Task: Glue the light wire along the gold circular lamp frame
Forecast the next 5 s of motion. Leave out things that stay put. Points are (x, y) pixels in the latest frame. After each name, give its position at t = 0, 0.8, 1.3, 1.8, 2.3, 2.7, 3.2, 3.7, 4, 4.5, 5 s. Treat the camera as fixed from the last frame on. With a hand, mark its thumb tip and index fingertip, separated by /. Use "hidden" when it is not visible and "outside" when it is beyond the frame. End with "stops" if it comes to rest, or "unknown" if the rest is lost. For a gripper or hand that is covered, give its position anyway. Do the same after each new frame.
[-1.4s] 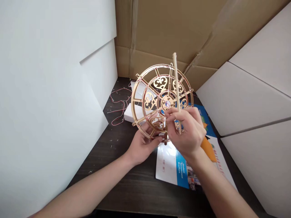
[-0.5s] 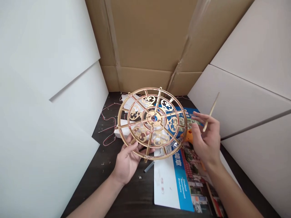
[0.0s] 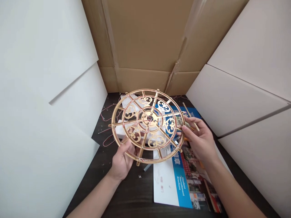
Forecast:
gold circular lamp frame with light wire: (149, 122) (141, 118) (139, 115) (138, 118) (139, 118) (141, 119) stops
thin wooden stick: (196, 126) (187, 114) (195, 115) (212, 141) (203, 131) (197, 128) (201, 142) (215, 130) (209, 133) (213, 146) (219, 160)
left hand: (133, 138)/(138, 129) (111, 133)/(124, 125) (132, 138)/(126, 118) (135, 136)/(131, 119) (131, 136)/(130, 119) (132, 137)/(133, 121) stops
right hand: (183, 126)/(187, 121) (178, 131)/(187, 131) (181, 130)/(186, 125) (242, 152)/(210, 147) (229, 130)/(206, 136) (223, 120)/(206, 129) (222, 121)/(215, 138) (252, 120)/(228, 130) (236, 126)/(214, 134) (227, 120)/(224, 138) (236, 127)/(228, 149)

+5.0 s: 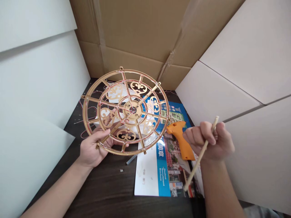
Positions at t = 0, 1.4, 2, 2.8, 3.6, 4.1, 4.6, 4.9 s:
thin wooden stick: (201, 154) (198, 127) (198, 126) (199, 132) (187, 132) (179, 153) (244, 181) (209, 131)
left hand: (112, 128)/(119, 110) (112, 128)/(117, 109) (111, 129)/(117, 111) (111, 128)/(119, 111) (109, 128)/(117, 111) (107, 127)/(116, 111) (106, 126)/(111, 110) (106, 127)/(112, 110)
right hand: (223, 122)/(210, 143) (219, 116)/(205, 126) (223, 115)/(205, 127) (219, 118)/(208, 129) (204, 115)/(196, 126) (194, 131)/(185, 149) (254, 186)/(241, 213) (233, 116)/(222, 130)

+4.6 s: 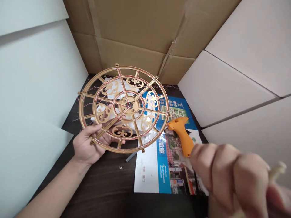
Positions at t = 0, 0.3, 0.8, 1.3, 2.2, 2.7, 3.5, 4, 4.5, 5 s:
gold circular lamp frame with light wire: (126, 107) (125, 106) (125, 106) (125, 106) (126, 107) (126, 108) (126, 107) (115, 98) (120, 103) (122, 103)
thin wooden stick: (259, 191) (214, 128) (208, 125) (210, 126) (214, 130) (218, 142) (251, 185) (202, 132) (170, 140) (204, 148)
left hand: (102, 124)/(108, 106) (102, 124)/(109, 107) (101, 124)/(107, 108) (100, 120)/(110, 105) (99, 125)/(105, 109) (100, 124)/(107, 109) (99, 125)/(107, 109) (80, 118)/(92, 104) (87, 120)/(92, 110) (88, 122)/(96, 111)

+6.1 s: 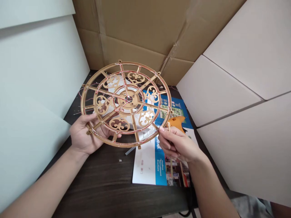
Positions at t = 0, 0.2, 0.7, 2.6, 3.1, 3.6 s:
gold circular lamp frame with light wire: (127, 101) (127, 101) (127, 102) (135, 111) stops
thin wooden stick: (170, 138) (171, 138) (181, 149) hidden hidden (180, 143)
left hand: (94, 115)/(102, 106) (94, 114)/(102, 106) (95, 115)/(106, 103) (102, 118)/(113, 117) (104, 119)/(116, 119) (104, 119)/(119, 109)
right hand: (160, 127)/(169, 146) (161, 127)/(169, 145) (180, 122)/(190, 139) unknown

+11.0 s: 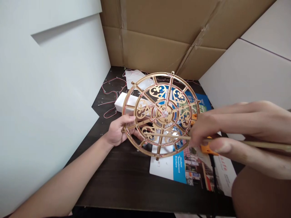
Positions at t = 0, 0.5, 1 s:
thin wooden stick: (214, 141) (208, 139) (215, 134)
right hand: (211, 145)/(197, 153) (194, 147)/(186, 152) (209, 140)/(195, 147)

